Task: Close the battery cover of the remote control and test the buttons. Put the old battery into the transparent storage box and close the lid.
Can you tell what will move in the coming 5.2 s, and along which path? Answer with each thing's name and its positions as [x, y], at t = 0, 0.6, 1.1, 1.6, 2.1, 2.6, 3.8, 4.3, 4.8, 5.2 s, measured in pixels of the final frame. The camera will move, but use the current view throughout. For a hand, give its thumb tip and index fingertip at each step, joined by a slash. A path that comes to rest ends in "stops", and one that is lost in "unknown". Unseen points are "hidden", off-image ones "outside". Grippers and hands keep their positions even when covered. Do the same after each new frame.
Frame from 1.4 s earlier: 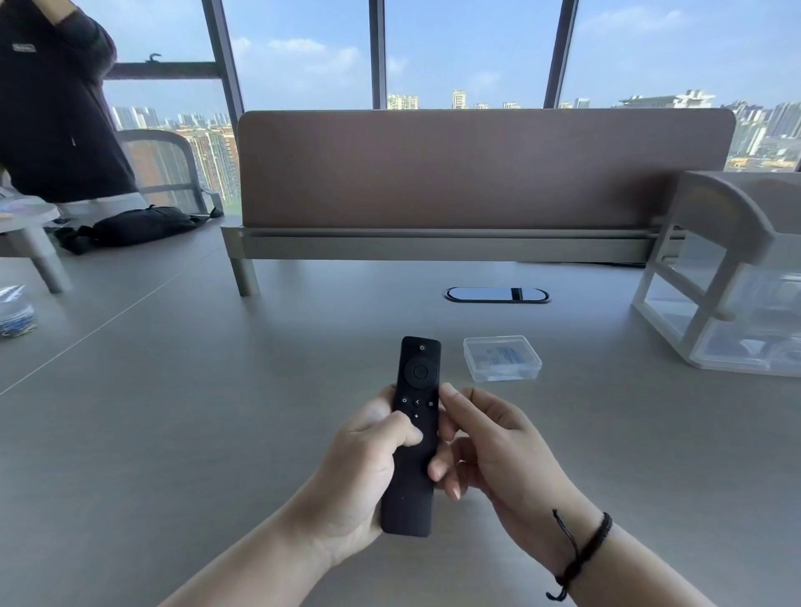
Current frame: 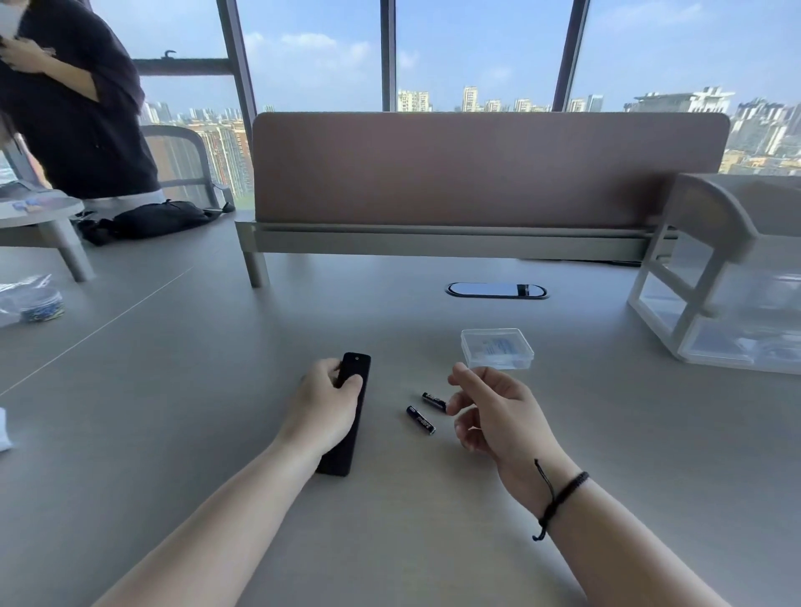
black remote control: [347, 414] [349, 427] [351, 438] stops
small transparent storage box: [497, 348] [497, 348] [473, 365] [458, 355] [460, 359] [457, 357] [446, 357] stops
black battery: [434, 402] [434, 402] [434, 402] [434, 402] [434, 402] [434, 402] [448, 346] [433, 360] stops
black battery: [421, 419] [421, 419] [421, 419] [421, 419] [421, 419] [421, 419] [421, 419] [421, 419] [419, 413] [450, 352]
left hand: [353, 372]/[355, 368] [391, 397]/[383, 366] [433, 360]/[426, 324] [452, 379]/[452, 342] [449, 390]/[449, 325] [451, 392]/[439, 301] [419, 370]/[430, 364] stops
right hand: [453, 368]/[449, 386] [487, 365]/[493, 340] [472, 389]/[475, 370] [460, 384]/[466, 372] [461, 353]/[460, 340] [469, 303]/[469, 322] [453, 350]/[464, 372] [448, 349]/[441, 360] [422, 409]/[433, 418] [454, 348]/[456, 338]

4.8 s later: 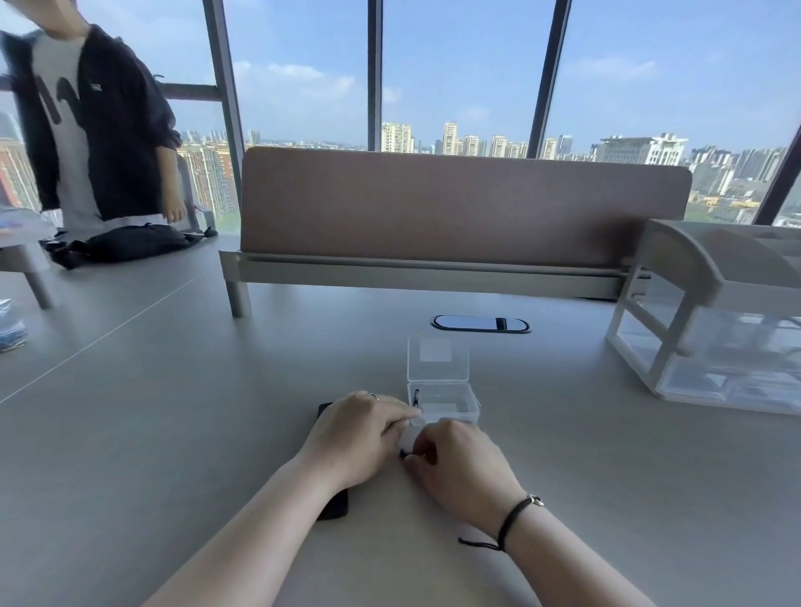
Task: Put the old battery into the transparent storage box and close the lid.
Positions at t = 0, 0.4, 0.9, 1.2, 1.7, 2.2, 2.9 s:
black battery: [407, 456] [437, 390] [425, 403] stops
left hand: [403, 417]/[421, 408] [406, 414]/[421, 408] [408, 417]/[422, 408] [416, 420]/[424, 406] [426, 423]/[422, 404] stops
right hand: [410, 453]/[421, 461] [442, 387]/[443, 377] [457, 356]/[446, 359] [424, 345]/[446, 320] [442, 396]/[443, 382] [453, 428]/[450, 412] [449, 428]/[448, 406]

